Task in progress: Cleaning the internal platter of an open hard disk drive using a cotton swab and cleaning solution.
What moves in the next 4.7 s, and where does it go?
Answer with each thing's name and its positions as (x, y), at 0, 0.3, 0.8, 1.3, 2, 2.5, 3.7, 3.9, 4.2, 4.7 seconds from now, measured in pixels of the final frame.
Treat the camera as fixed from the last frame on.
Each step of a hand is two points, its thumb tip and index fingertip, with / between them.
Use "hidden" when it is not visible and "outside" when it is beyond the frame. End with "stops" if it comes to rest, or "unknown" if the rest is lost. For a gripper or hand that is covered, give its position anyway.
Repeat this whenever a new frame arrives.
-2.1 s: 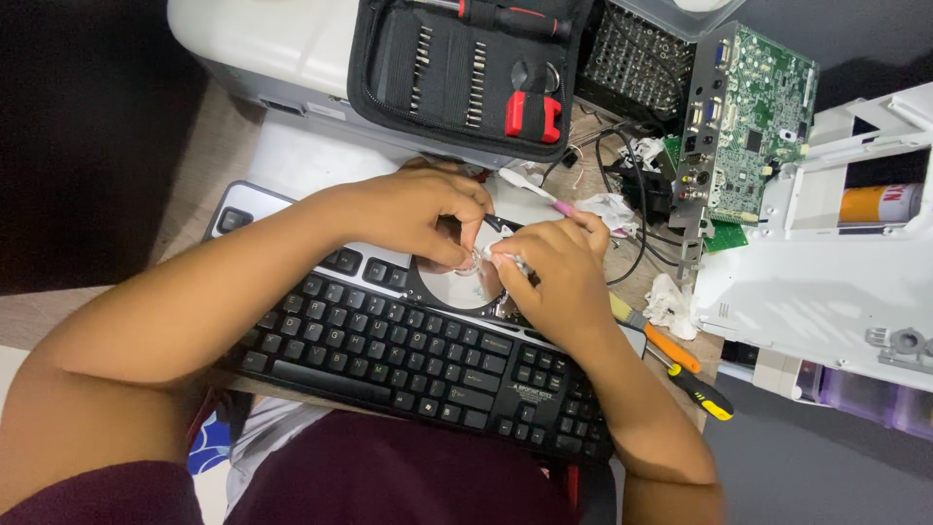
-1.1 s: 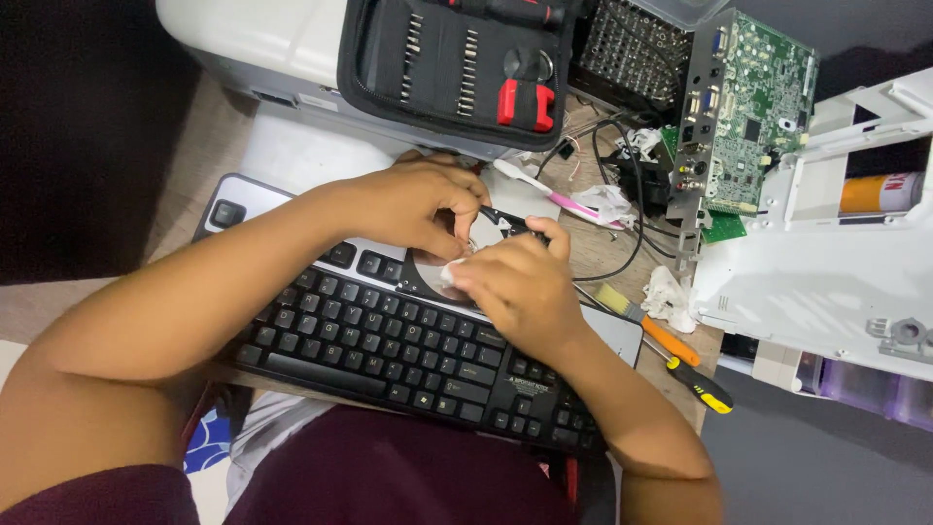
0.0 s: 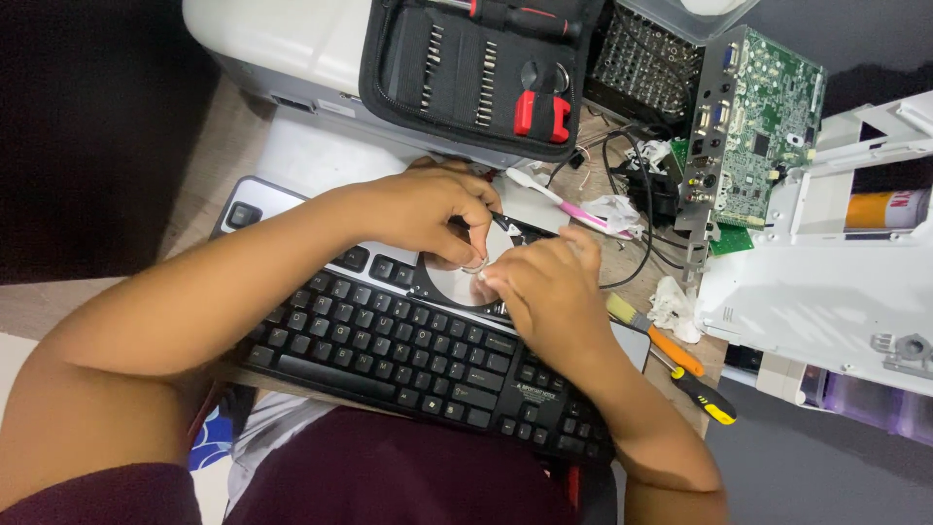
white cotton wad: (484, 277) (463, 285) (506, 244) (474, 285) (503, 260) (476, 294) (507, 241) stops
right hand: (486, 274)/(490, 275) (471, 288)/(468, 283) (507, 246)/(508, 241) (476, 288)/(473, 285) (498, 261)/(508, 262) (476, 298)/(474, 297) (512, 239)/(508, 233) stops

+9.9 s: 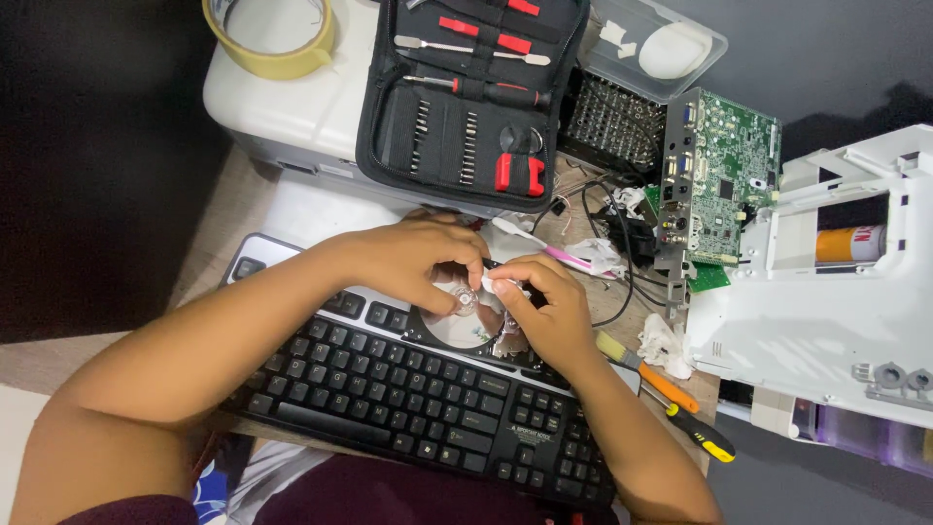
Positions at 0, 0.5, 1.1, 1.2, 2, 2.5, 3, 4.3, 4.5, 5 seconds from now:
white cotton wad: (488, 283) (487, 282) (493, 280) (494, 278) (496, 273) (493, 275) (492, 277) (465, 334) (495, 290) (497, 295)
right hand: (496, 282)/(492, 276) (496, 281)/(491, 275) (498, 277)/(494, 271) (499, 277)/(495, 269) (505, 272)/(500, 266) (500, 279)/(494, 272) (499, 278)/(495, 274) (469, 332)/(469, 327) (493, 296)/(497, 292) (492, 301)/(495, 295)

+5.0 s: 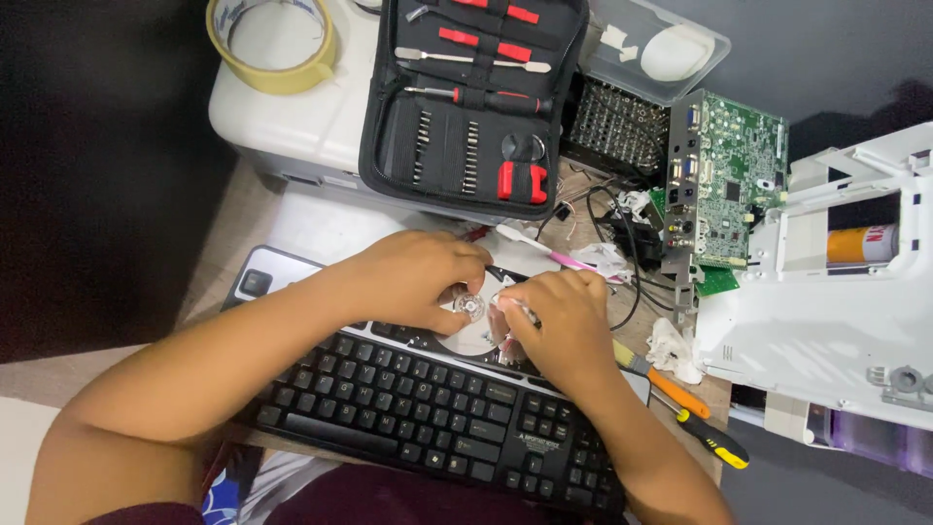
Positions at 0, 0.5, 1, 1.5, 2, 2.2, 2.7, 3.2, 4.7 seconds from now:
white cotton wad: (500, 302) (502, 306) (483, 331) (505, 300) (505, 299) (505, 300) (507, 298) (491, 318) (479, 340)
right hand: (495, 308)/(498, 302) (493, 308)/(502, 308) (476, 333)/(485, 331) (493, 299)/(506, 297) (496, 297)/(507, 295) (495, 297)/(506, 296) (496, 296)/(508, 293) (485, 318)/(488, 313) (471, 340)/(476, 336)

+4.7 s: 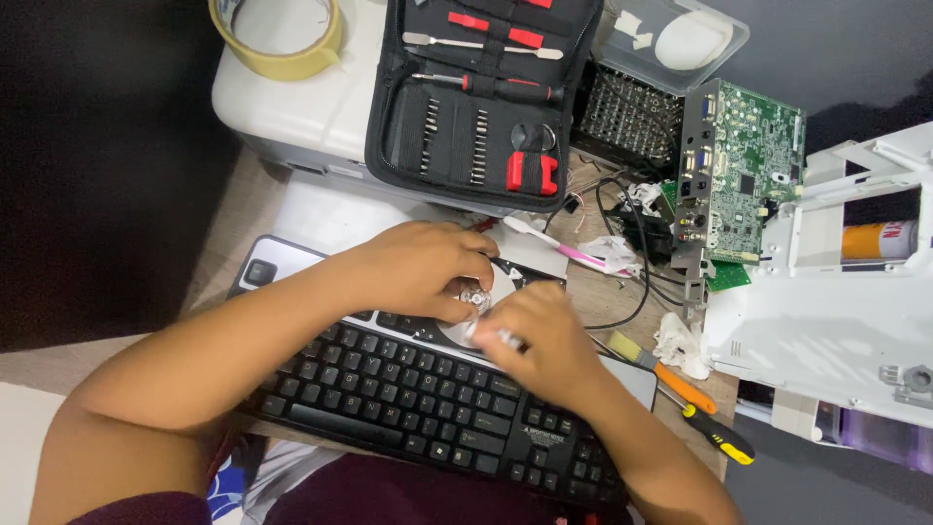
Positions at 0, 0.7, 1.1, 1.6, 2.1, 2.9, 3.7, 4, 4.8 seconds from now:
white cotton wad: (485, 334) (513, 299) (513, 307) (490, 338) (516, 290) (512, 306) (512, 296) (511, 301) (495, 322)
right hand: (477, 333)/(482, 330) (499, 303)/(505, 301) (496, 306)/(508, 307) (477, 332)/(490, 333) (503, 292)/(512, 293) (494, 306)/(502, 306) (502, 298)/(509, 301) (500, 301)/(507, 300) (519, 319)/(489, 315)

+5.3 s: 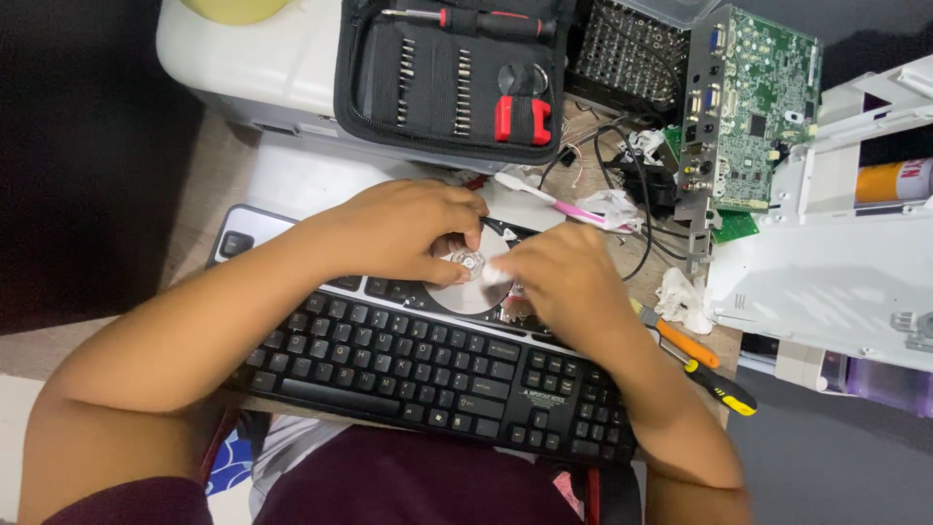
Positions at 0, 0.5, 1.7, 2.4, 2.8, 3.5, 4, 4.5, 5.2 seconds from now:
white cotton wad: (496, 271) (479, 294) (537, 222) (496, 254) (499, 261) (513, 244) (475, 292) (494, 272) (477, 291)
right hand: (509, 269)/(492, 275) (498, 283)/(482, 289) (549, 224)/(537, 218) (507, 251)/(495, 252) (496, 261)/(498, 263) (528, 247)/(511, 239) (489, 285)/(478, 282) (505, 270)/(498, 266) (498, 287)/(486, 288)

